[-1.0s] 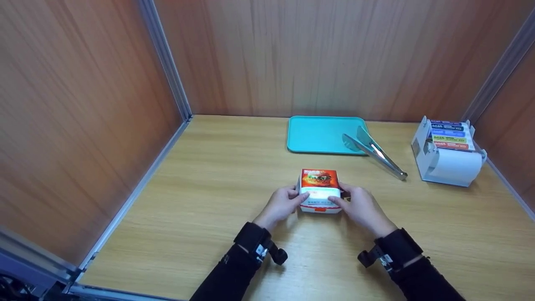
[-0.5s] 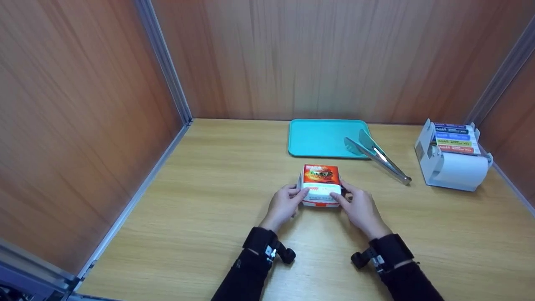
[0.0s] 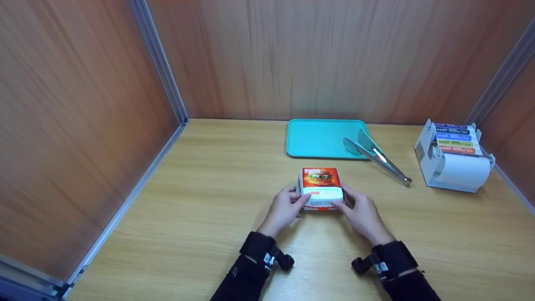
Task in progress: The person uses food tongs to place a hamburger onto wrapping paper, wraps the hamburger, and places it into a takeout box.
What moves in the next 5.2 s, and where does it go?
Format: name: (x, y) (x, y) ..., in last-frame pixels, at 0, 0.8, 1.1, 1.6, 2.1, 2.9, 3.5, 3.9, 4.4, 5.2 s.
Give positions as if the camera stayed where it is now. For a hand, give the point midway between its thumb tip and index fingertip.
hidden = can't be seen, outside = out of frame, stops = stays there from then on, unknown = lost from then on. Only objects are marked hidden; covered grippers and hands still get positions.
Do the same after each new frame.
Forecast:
right hand: (334, 192) (325, 194) (324, 196) (323, 196) (326, 193) (323, 194) (328, 190) (330, 188) stops

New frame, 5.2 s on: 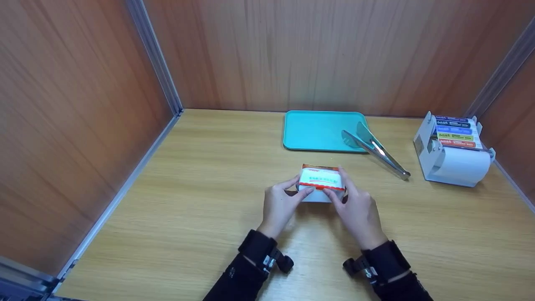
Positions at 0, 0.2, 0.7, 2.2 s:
right hand: (328, 180) (328, 180) (326, 180) (325, 192)

